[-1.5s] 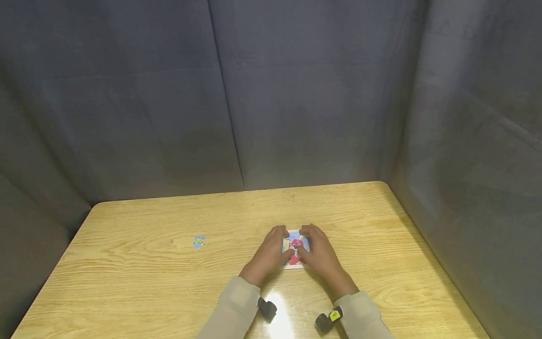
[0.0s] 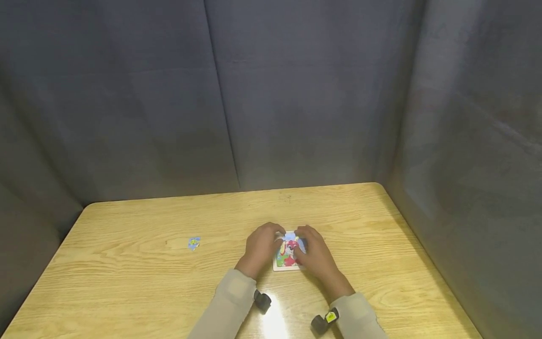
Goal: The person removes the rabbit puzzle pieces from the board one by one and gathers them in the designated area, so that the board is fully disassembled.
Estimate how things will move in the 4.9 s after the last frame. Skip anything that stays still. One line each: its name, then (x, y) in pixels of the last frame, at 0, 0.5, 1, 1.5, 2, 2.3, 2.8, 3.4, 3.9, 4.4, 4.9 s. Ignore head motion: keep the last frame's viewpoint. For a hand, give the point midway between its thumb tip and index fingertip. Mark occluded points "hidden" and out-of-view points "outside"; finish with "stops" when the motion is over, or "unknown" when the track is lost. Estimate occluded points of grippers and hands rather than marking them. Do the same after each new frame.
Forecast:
blue and red puzzle piece: (290, 238) (290, 238) (290, 237) (282, 236) (259, 236) (248, 238) (231, 240) (227, 240) stops
left hand: (284, 233) (284, 232) (283, 232) (276, 230) (255, 232) (245, 234) (230, 236) (224, 236) stops

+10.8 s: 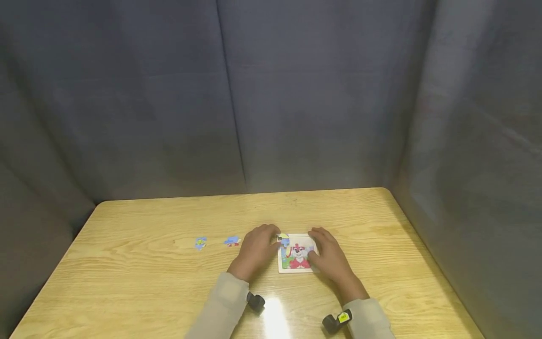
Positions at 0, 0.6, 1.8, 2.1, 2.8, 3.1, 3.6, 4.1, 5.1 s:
blue and yellow puzzle piece: (284, 239) (267, 240) (266, 241) (267, 241) (267, 241) (267, 241) hidden hidden hidden
left hand: (282, 234) (266, 234) (264, 235) (264, 235) (266, 233) (270, 232) (285, 242) (289, 246) (289, 246)

